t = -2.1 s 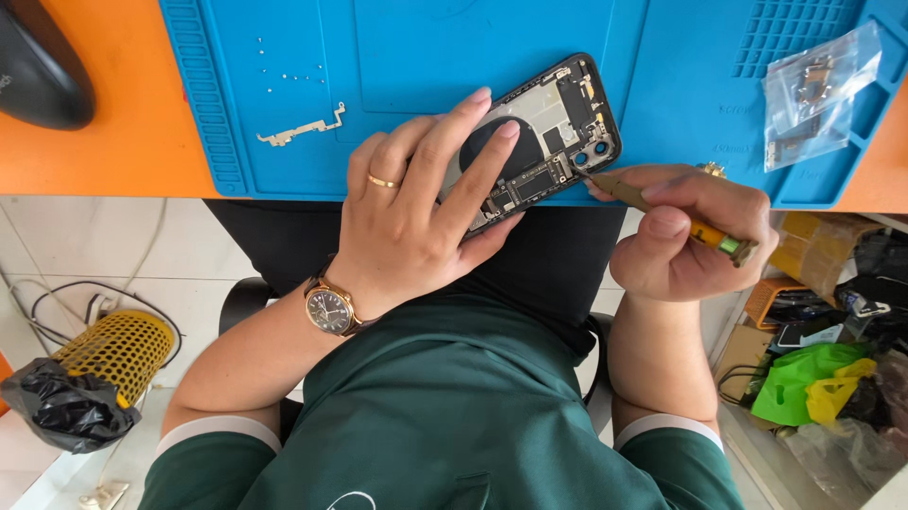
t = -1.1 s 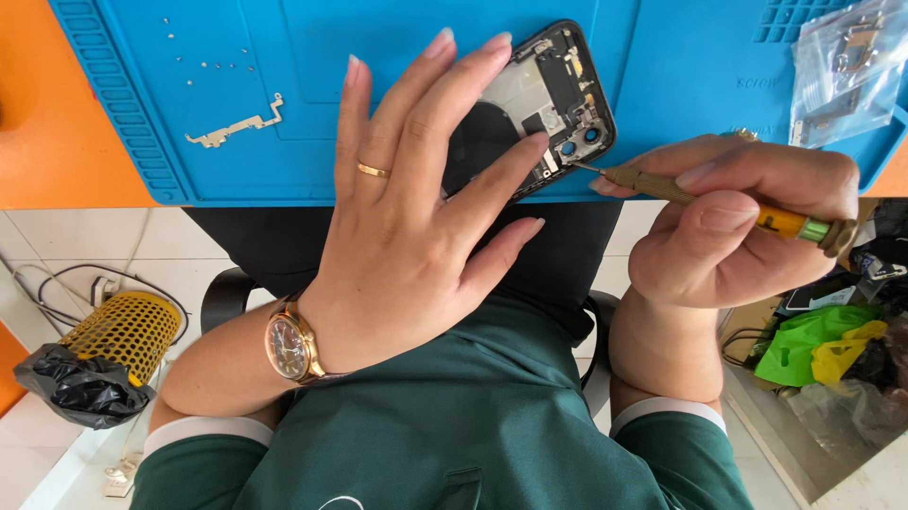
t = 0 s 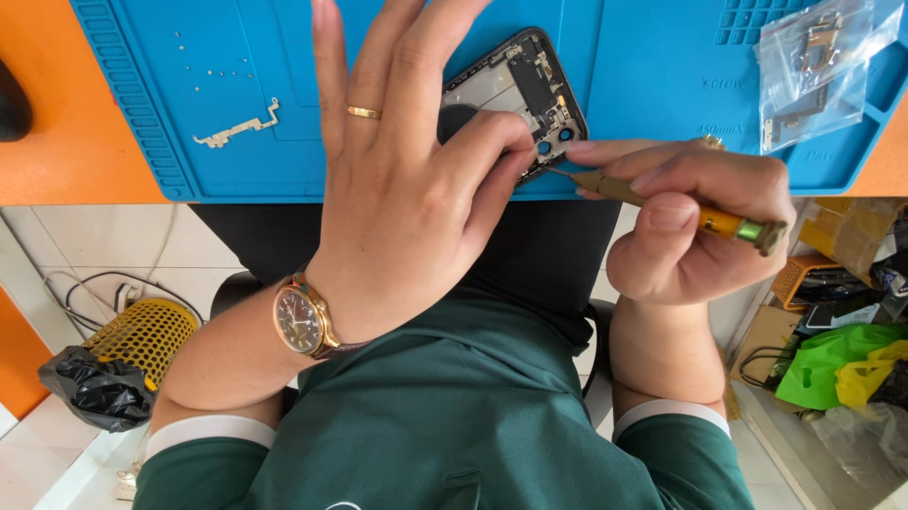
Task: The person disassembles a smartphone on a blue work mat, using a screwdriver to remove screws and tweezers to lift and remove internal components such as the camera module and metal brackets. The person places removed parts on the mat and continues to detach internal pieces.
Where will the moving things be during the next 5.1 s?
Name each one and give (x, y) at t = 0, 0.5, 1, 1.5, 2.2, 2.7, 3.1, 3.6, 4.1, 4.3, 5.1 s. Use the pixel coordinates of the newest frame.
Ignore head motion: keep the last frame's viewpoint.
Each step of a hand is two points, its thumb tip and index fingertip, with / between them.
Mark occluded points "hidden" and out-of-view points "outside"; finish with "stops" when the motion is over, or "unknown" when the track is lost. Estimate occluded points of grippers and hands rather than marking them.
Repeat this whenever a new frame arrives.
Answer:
opened smartphone chassis: (480, 125) (480, 125) (490, 125) (496, 123) (478, 137) (473, 139) (466, 136) (466, 136) (469, 139) (469, 139) (460, 143)
yellow and olive precision screwdriver: (678, 210) (677, 209) (671, 204) (672, 178) (655, 193) (609, 217) (629, 179) (632, 169) (642, 162) (649, 163) (594, 181)
small black camera module: (549, 120) (549, 120) (549, 120) (549, 120) (549, 120) (549, 120) (539, 130) (539, 137) (545, 144) (546, 144) hidden
left hand: (529, 120)/(510, 149) (513, 102)/(521, 61) (536, 109)/(512, 124) (544, 100)/(524, 103) (535, 125)/(493, 143) (513, 129)/(512, 134) (525, 125)/(495, 143) (501, 155)/(500, 161) (503, 151)/(509, 162) (507, 148)/(510, 162) (497, 141)/(497, 156)
right hand: (679, 198)/(650, 185) (681, 198)/(648, 190) (663, 188)/(634, 173) (664, 156)/(645, 149) (634, 193)/(630, 164) (578, 229)/(588, 188) (591, 189)/(603, 152) (597, 178)/(604, 146) (616, 170)/(614, 142) (626, 169)/(625, 142) (564, 174)/(546, 181)

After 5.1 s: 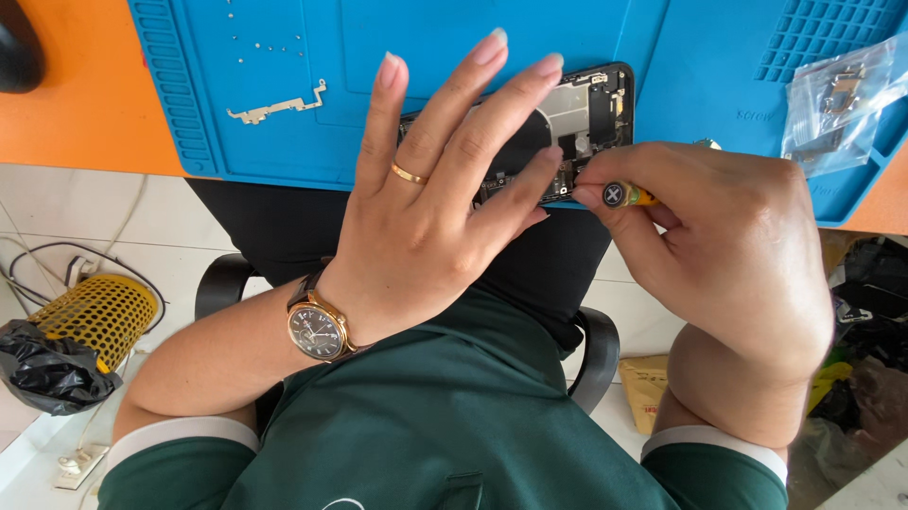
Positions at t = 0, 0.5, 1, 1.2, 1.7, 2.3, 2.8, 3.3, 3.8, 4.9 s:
opened smartphone chassis: (519, 144) (513, 146) (515, 144) (515, 142) (513, 143) (494, 149) (474, 148) (473, 145) (472, 143) (465, 133)
yellow and olive precision screwdriver: (638, 194) (629, 190) (623, 192) (628, 194) (623, 201) (590, 204) (546, 238) (534, 233) (580, 229) (576, 188)
left hand: (557, 146)/(554, 160) (540, 145)/(535, 172) (538, 144)/(541, 158) (542, 143)/(542, 158) (535, 147)/(540, 131) (530, 160)/(525, 121) (507, 182)/(513, 138) (497, 179)/(507, 156) (513, 165)/(516, 144) (501, 196)/(532, 122)
right hand: (608, 184)/(591, 189) (619, 188)/(587, 184) (643, 172)/(581, 169) (636, 172)/(584, 169) (642, 150)/(580, 169) (612, 180)/(562, 167) (576, 179)/(533, 187) (555, 174)/(538, 181) (581, 194)/(531, 172) (587, 156)/(556, 177)

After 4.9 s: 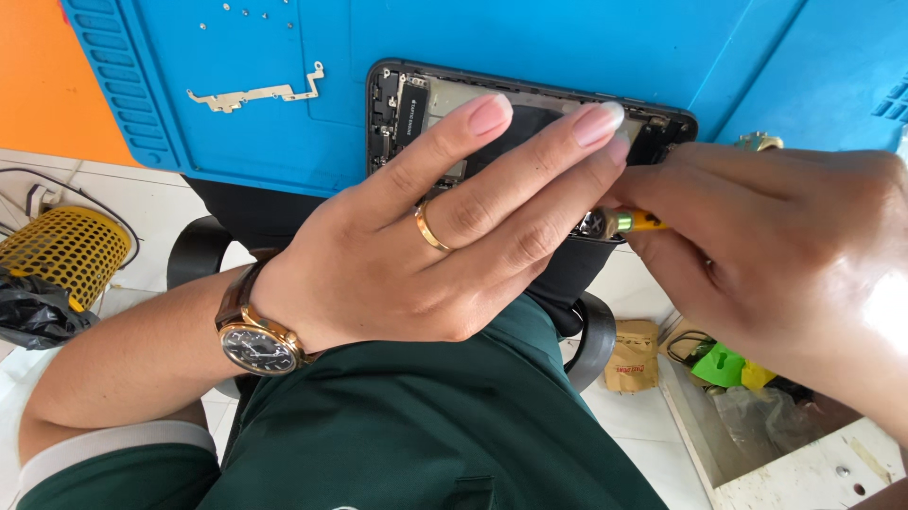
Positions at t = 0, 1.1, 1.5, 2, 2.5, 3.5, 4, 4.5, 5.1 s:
yellow and olive precision screwdriver: (645, 221) (659, 218) (650, 228) (859, 296) (776, 284) (755, 262) (758, 244) (761, 242) (810, 279)
left hand: (566, 246)/(620, 148) (557, 263)/(624, 151) (584, 264)/(623, 164) (558, 248)/(615, 149) (607, 220)/(647, 164) (610, 222)/(648, 159) (617, 212)/(659, 149) (622, 206)/(668, 146) (339, 209)/(325, 170)
right hand: (667, 183)/(621, 202) (644, 205)/(630, 204) (653, 208)/(634, 218) (807, 271)/(707, 238) (777, 282)/(723, 252) (769, 249)/(698, 245) (773, 222)/(699, 240) (776, 223)/(702, 238) (885, 284)/(795, 263)

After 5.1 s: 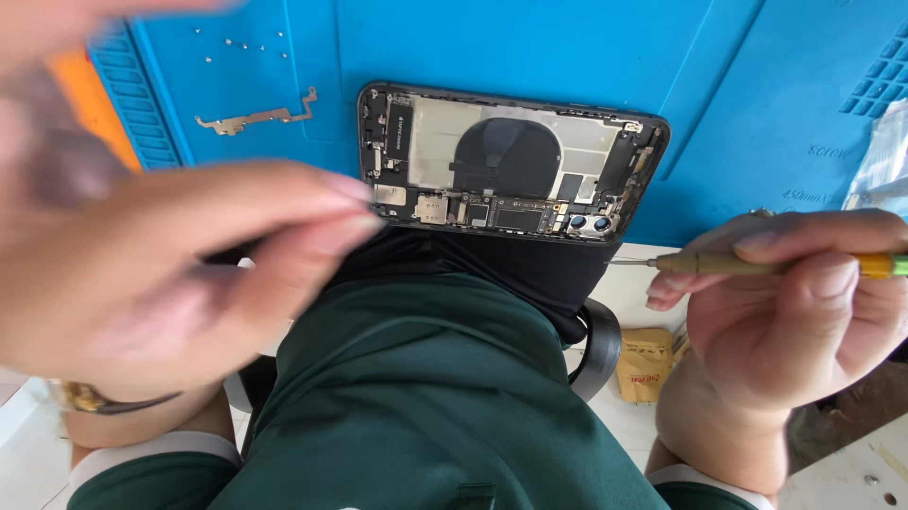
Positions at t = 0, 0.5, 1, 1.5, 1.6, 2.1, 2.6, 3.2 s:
yellow and olive precision screwdriver: (773, 264) (803, 211) (802, 222) (818, 226) (824, 231) (859, 302) (866, 358) (639, 224)
right hand: (838, 264)/(762, 250) (859, 261)/(794, 211) (884, 272)/(820, 214) outside/(828, 221) outside/(836, 223) outside/(859, 294) outside/(828, 342) (590, 219)/(585, 216)

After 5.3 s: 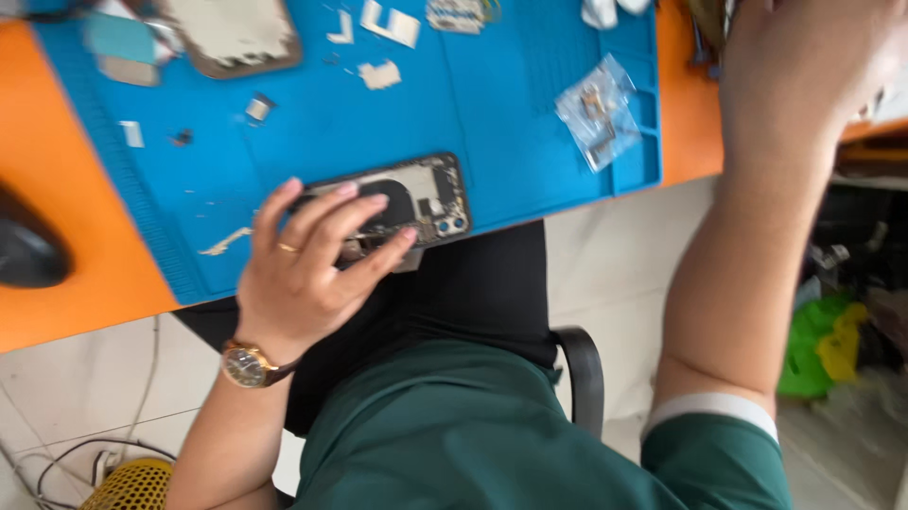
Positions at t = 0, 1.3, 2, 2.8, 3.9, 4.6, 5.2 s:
opened smartphone chassis: (380, 213) (369, 214) (347, 183) (391, 279) (401, 259) (397, 265) (396, 266)
metal tweezers: hidden (631, 276) (524, 273) (548, 252) (466, 336) (413, 320) (411, 323)
left hand: (393, 239)/(410, 228) (387, 247)/(361, 163) (335, 229)/(320, 201) (391, 341)/(338, 258) (416, 330)/(378, 232) (411, 337)/(375, 239) (411, 330)/(372, 248)

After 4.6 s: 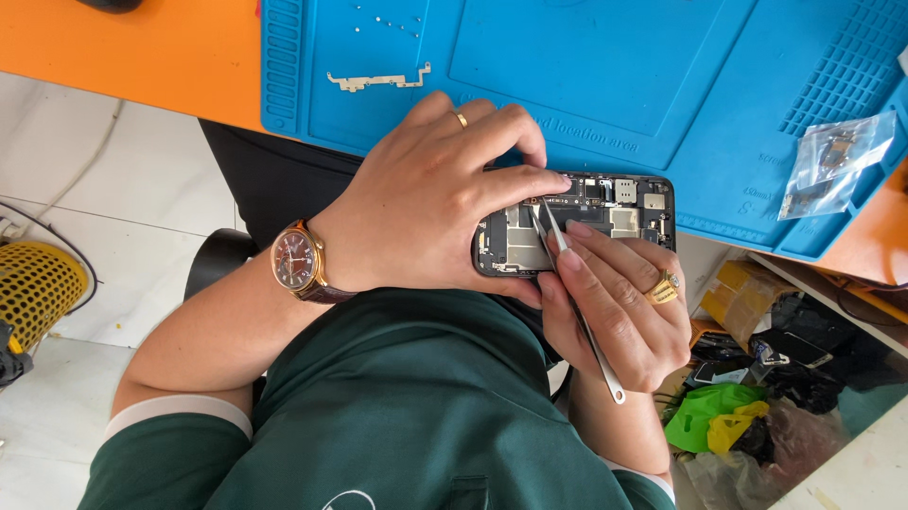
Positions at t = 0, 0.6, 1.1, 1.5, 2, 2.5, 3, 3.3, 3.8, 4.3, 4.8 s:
opened smartphone chassis: (575, 225) (573, 226) (575, 227) (580, 228) (587, 206) (581, 192) (578, 194) (578, 196) (575, 197) (571, 192) (579, 193)
metal tweezers: (579, 300) (576, 303) (572, 306) (570, 309) (608, 289) (583, 270) (574, 269) (566, 265) (587, 265) (590, 259) (580, 267)
left hand: (549, 311)/(559, 181) (553, 304)/(550, 190) (553, 289)/(540, 199) (551, 292)/(529, 204) (574, 292)/(579, 152) (540, 265)/(517, 159) (542, 263)/(504, 157) (547, 275)/(492, 152) (545, 254)/(497, 156) (542, 255)/(482, 154) (542, 266)/(497, 168)
right hand: (551, 273)/(561, 263) (547, 272)/(552, 260) (530, 280)/(544, 267) (527, 284)/(543, 274) (583, 282)/(586, 258) (559, 258)/(569, 242) (546, 245)/(549, 229) (538, 259)/(546, 234) (552, 232)/(552, 210) (550, 230)/(548, 205) (547, 244)/(552, 217)

